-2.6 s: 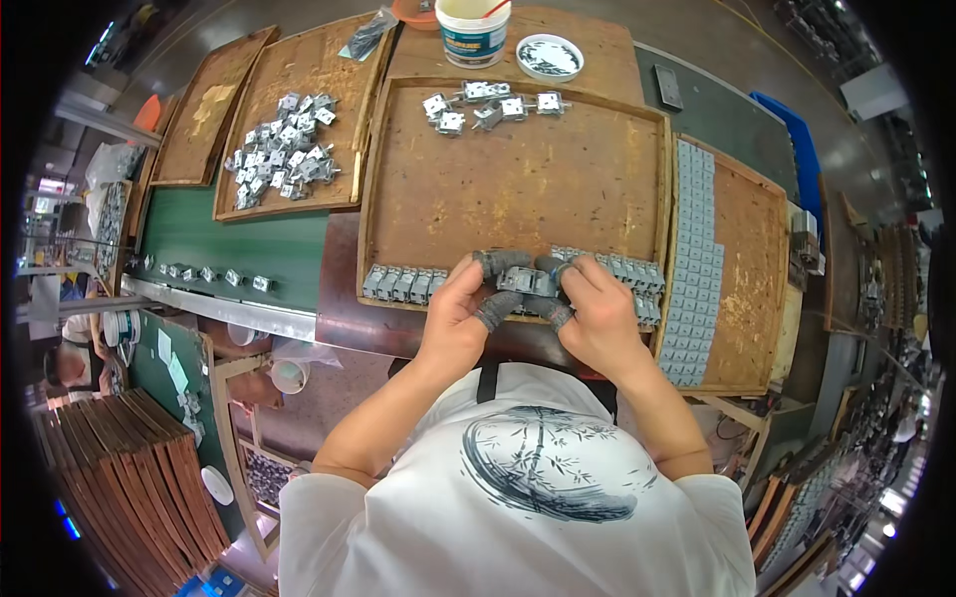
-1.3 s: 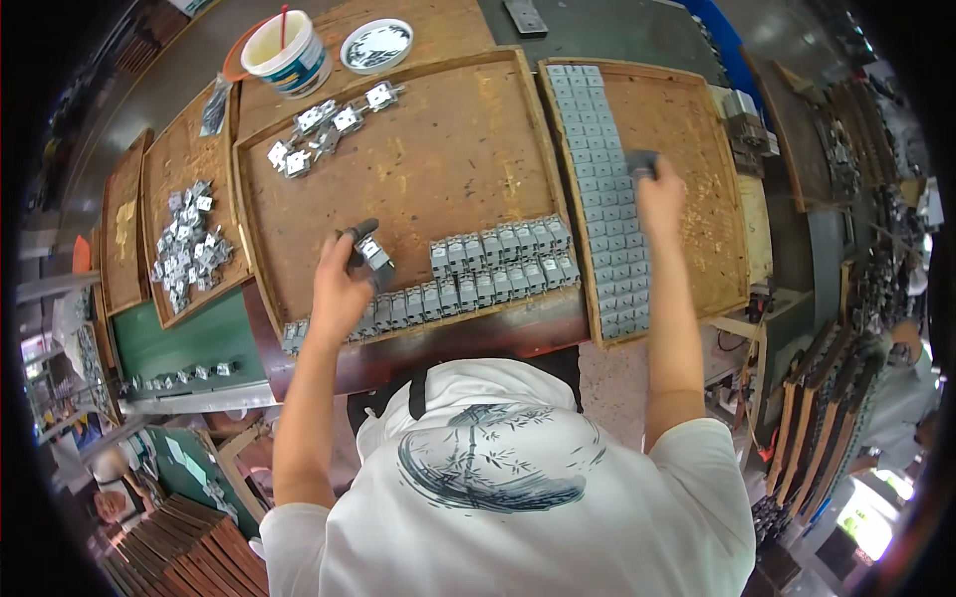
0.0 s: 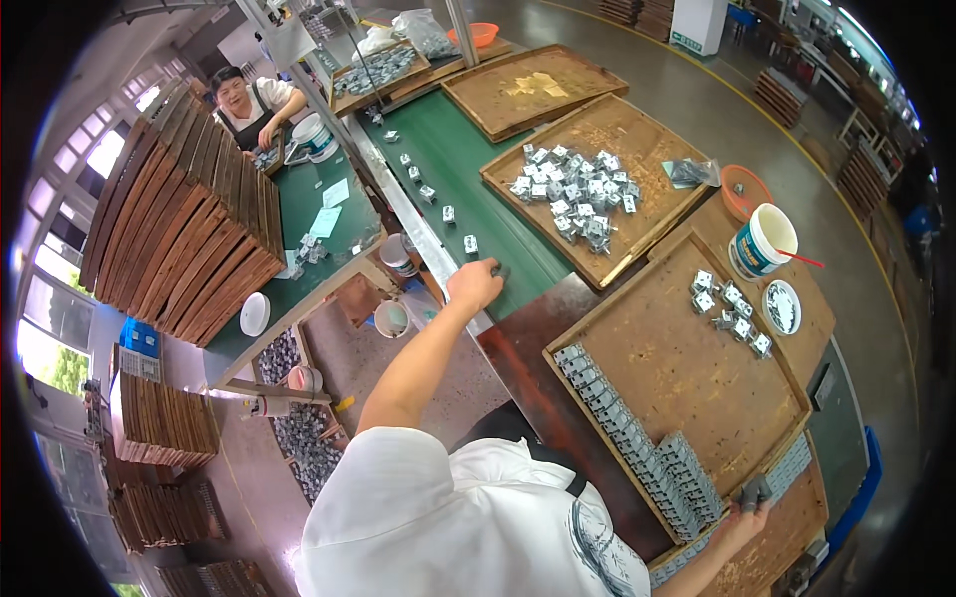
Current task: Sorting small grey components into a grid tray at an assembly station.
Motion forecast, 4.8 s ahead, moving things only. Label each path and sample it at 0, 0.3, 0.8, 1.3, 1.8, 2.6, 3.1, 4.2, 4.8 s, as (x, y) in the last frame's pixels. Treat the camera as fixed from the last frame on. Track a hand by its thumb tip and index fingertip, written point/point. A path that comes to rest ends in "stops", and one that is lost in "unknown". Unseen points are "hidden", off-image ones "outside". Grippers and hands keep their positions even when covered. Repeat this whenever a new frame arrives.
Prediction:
silver metal lock body: (496, 272) (519, 276) (638, 397) (681, 452) (680, 452) (673, 413) (664, 432) hidden hidden
silver metal lock body: (471, 245) (471, 245) (471, 245) (471, 245) (471, 245) (471, 245) (471, 245) (665, 432) (678, 446)
small grey cover plate: (751, 494) (724, 489) (694, 460) (678, 467) hidden hidden hidden hidden hidden
left hand: (496, 273)/(495, 264) (511, 282)/(516, 263) (635, 413)/(650, 385) (656, 458)/(679, 433) (640, 466)/(690, 433) (646, 412)/(677, 397) (642, 427)/(673, 413) (644, 440)/(668, 413) (642, 467)/(675, 443)
right hand: (752, 488)/(759, 480) (720, 476)/(727, 468) (684, 458)/(697, 444) (671, 478)/(692, 469) (663, 472)/(678, 468) (757, 534)/(759, 524) (745, 531)/(744, 527) (662, 464)/(682, 448) (662, 465)/(675, 460)

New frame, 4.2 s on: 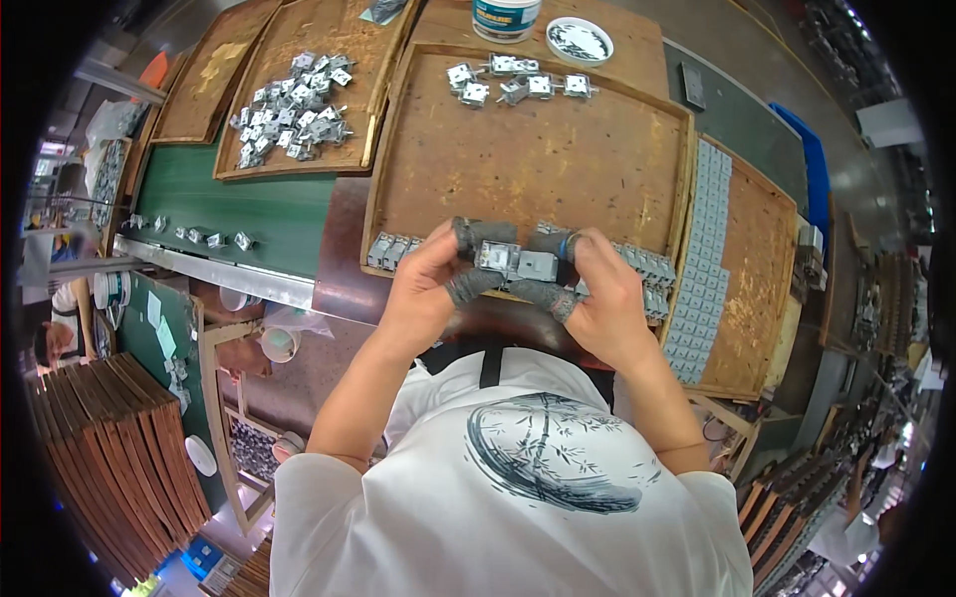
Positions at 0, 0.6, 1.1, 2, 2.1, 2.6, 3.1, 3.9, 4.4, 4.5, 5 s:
silver metal lock body: (497, 260) (550, 251) (538, 243) (520, 232) stops
silver metal lock body: (243, 240) (243, 240) (243, 240) (243, 240) (243, 240) (263, 242) (455, 243) (534, 254) (507, 240) (502, 238) (485, 229)
small grey cover plate: hidden hidden hidden hidden hidden (729, 248) (544, 264) (545, 259) hidden hidden hidden
left hand: (495, 279)/(500, 230) (537, 295)/(543, 249) (547, 311)/(551, 278) (494, 242)/(516, 213) (466, 235)/(483, 202) (268, 242)/(260, 236) (457, 262)/(454, 219) (519, 297)/(531, 238) (537, 317)/(560, 258) (523, 302)/(549, 247) (466, 233)/(493, 212)
right hand: (546, 281)/(553, 250) (553, 278)/(565, 262) (559, 296)/(568, 280) (722, 271)/(723, 272) (724, 268)/(721, 268) (731, 240)/(732, 226) (541, 274)/(545, 250) (545, 279)/(558, 266) (526, 321)/(543, 306) (553, 309)/(564, 297) (717, 287)/(714, 285)

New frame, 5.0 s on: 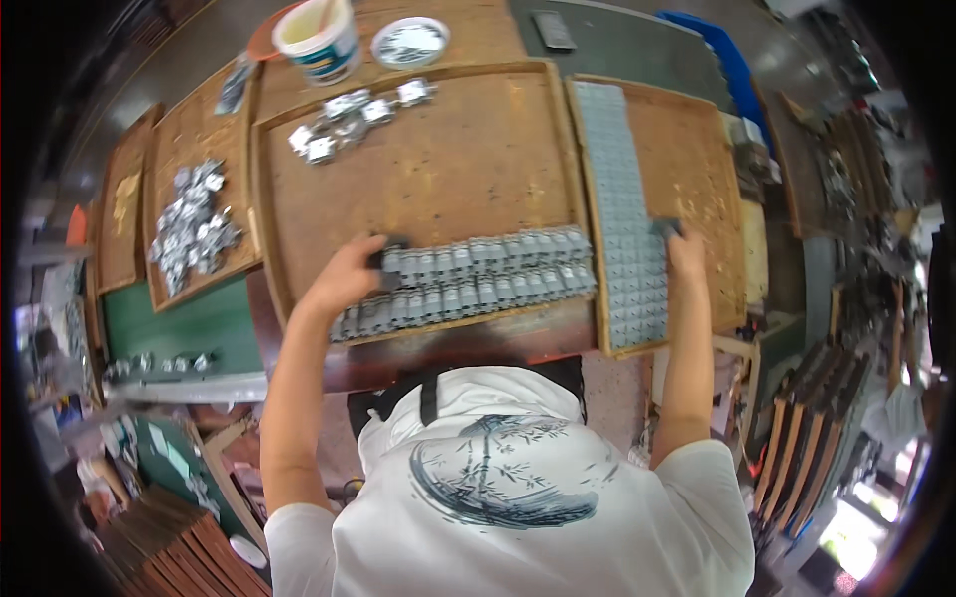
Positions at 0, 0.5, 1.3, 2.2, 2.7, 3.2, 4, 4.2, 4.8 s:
silver metal lock body: (391, 267) (404, 257) (404, 257) (404, 257) (404, 257) (404, 257) (405, 252) (410, 260) (403, 267)
silver metal lock body: (202, 361) (202, 361) (252, 315) (436, 296) (468, 300) (380, 259) (380, 265) (385, 266) (376, 270)
small grey cover plate: hidden hidden (523, 224) (453, 295) hidden hidden hidden hidden hidden
left hand: (378, 276)/(398, 245) (357, 284)/(351, 240) (254, 316)/(252, 299) (446, 320)/(430, 265) (453, 329)/(451, 288) (363, 272)/(380, 240) (374, 274)/(388, 233) (380, 278)/(398, 237) (377, 266)/(387, 232)
right hand: (667, 228)/(663, 227) (674, 213)/(669, 212) (519, 235)/(519, 205) (465, 309)/(471, 290) (505, 315)/(508, 293) (673, 239)/(671, 238) (431, 259)/(420, 230) (434, 266)/(423, 241) (605, 222)/(594, 196)

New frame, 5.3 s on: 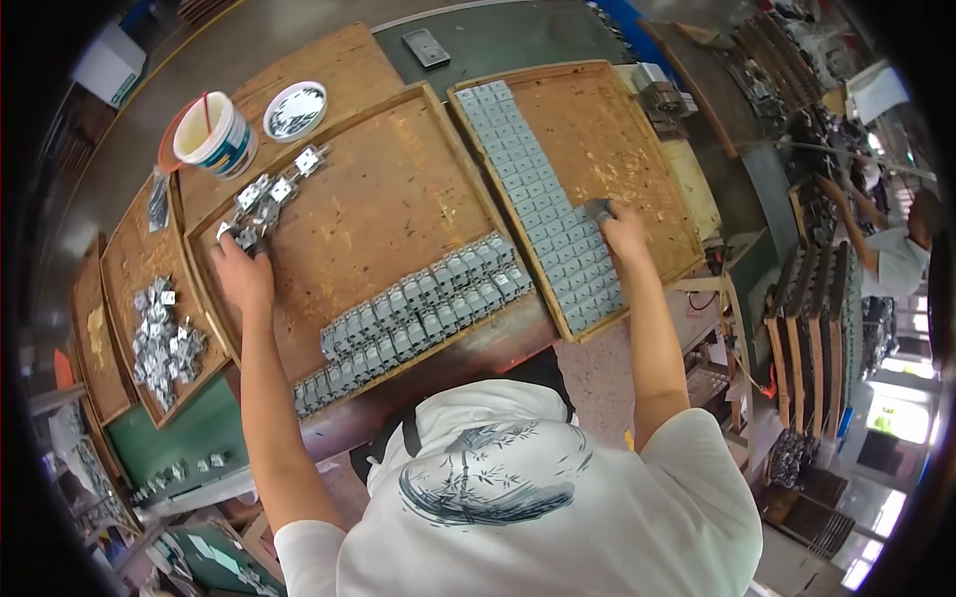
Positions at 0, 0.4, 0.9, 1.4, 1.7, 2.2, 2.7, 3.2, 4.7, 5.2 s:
silver metal lock body: (248, 239) (256, 278) (291, 345) (341, 365) (356, 347) (404, 359) (317, 324) (340, 330) (320, 352) (320, 352)
silver metal lock body: (218, 460) (218, 460) (218, 460) (218, 460) (218, 460) (218, 460) (218, 460) (218, 460) (391, 347) (390, 342)
small grey cover plate: hidden (621, 195) (410, 276) (357, 355) (366, 346) hidden hidden hidden hidden hidden
left hand: (256, 250)/(232, 235) (247, 278)/(249, 267) (303, 354)/(284, 332) (341, 388)/(321, 355) (370, 380)/(337, 339) (420, 388)/(393, 338) (306, 346)/(305, 313) (326, 358)/(327, 318) (373, 389)/(356, 356) (378, 383)/(351, 341)
right hand: (606, 215)/(604, 207) (609, 193)/(611, 191) (404, 277)/(393, 252) (376, 359)/(362, 341) (384, 349)/(372, 338) (408, 394)/(414, 365) (610, 223)/(618, 214) (607, 215)/(602, 210) (404, 366)/(401, 350) (409, 354)/(403, 342)

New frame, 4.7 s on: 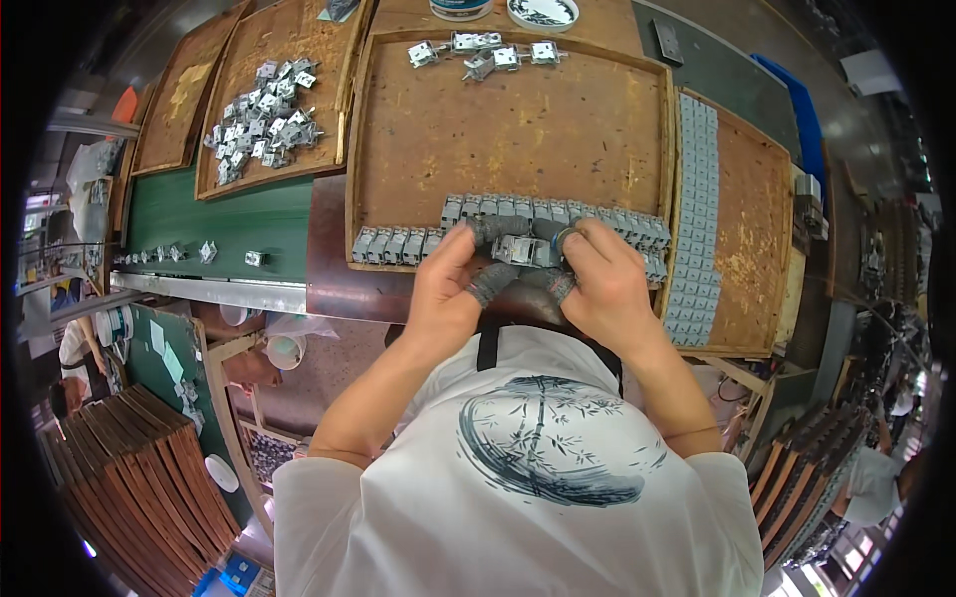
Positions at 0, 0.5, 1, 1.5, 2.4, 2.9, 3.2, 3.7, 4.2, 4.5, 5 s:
silver metal lock body: (517, 249) (515, 244) (519, 239) (527, 250) (547, 273) (547, 266) (519, 246) (434, 188) (431, 211) stops
left hand: (506, 270)/(512, 230) (513, 268)/(518, 213) (520, 257)/(525, 208) (531, 270)/(542, 201) (561, 309)/(558, 237) (553, 301)/(559, 231) (510, 265)/(520, 206) (418, 199)/(435, 176) (414, 221)/(432, 180) (283, 246)/(261, 230) (266, 238)/(267, 235)
right hand: (550, 267)/(566, 249) (552, 261)/(562, 246) (560, 255)/(571, 239) (535, 269)/(558, 244) (539, 303)/(555, 283) (533, 292)/(559, 283) (589, 276)/(603, 267) (719, 284)/(717, 278) (722, 270)/(721, 266) (721, 278)/(720, 272) (725, 283)/(720, 272)

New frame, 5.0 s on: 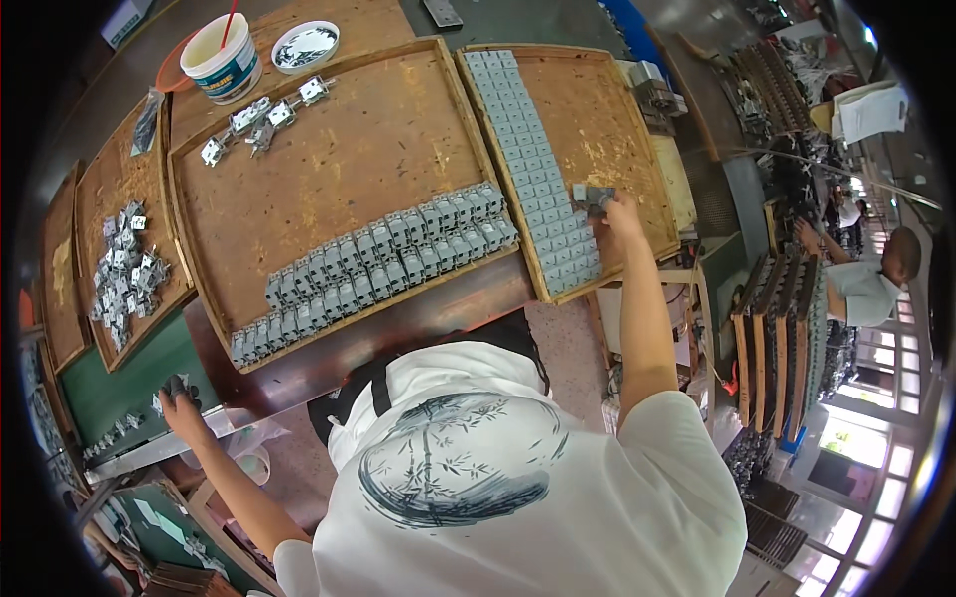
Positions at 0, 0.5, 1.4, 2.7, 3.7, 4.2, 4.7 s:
silver metal lock body: (173, 391) (177, 351) (244, 218) stops
small grey cover plate: (580, 193) (570, 183) (584, 183) (607, 193) hidden hidden (322, 263)
left hand: (175, 380)/(175, 377) (170, 355)/(164, 341) (533, 162)/(552, 155) (470, 120)/(475, 124) (260, 318)/(254, 289) (272, 311)/(267, 295) (284, 301)/(278, 282)
right hand: (597, 202)/(587, 195) (572, 190)/(575, 173) (584, 192)/(584, 176) (615, 181)/(608, 175) (263, 302)/(267, 303) (293, 289)/(284, 282) (323, 290)/(303, 251)

